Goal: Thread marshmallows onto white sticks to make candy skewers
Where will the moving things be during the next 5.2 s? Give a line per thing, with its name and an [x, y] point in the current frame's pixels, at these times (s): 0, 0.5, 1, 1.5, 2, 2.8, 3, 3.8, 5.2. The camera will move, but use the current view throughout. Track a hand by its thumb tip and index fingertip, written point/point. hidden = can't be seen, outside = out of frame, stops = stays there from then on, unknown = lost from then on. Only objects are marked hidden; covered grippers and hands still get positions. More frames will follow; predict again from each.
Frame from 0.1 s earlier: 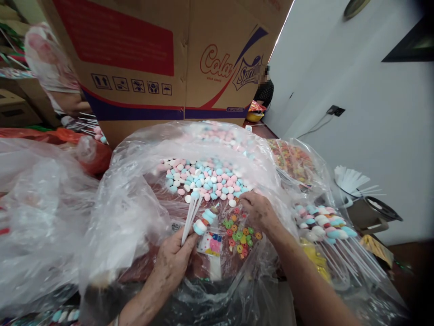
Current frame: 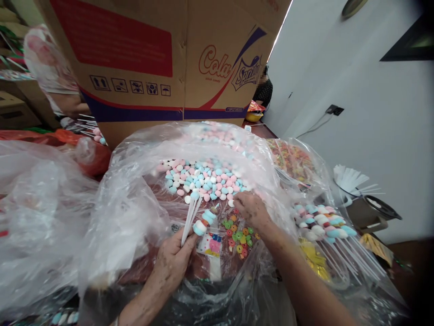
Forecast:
marshmallow candy skewer: [204, 223] [204, 222] [204, 222] [203, 222] [201, 220] [205, 223] [206, 224] [206, 223] [319, 209]
pale pink-white marshmallow: hidden hidden hidden hidden [229, 205] [228, 200] [227, 200] [218, 205] hidden
right hand: [236, 202]/[235, 206] [237, 194]/[233, 191] [221, 189]/[215, 189] [224, 207]/[218, 208] [232, 207]/[229, 206] [225, 203]/[223, 200] [229, 199]/[227, 195] [220, 207]/[214, 197] [330, 206]/[322, 203]

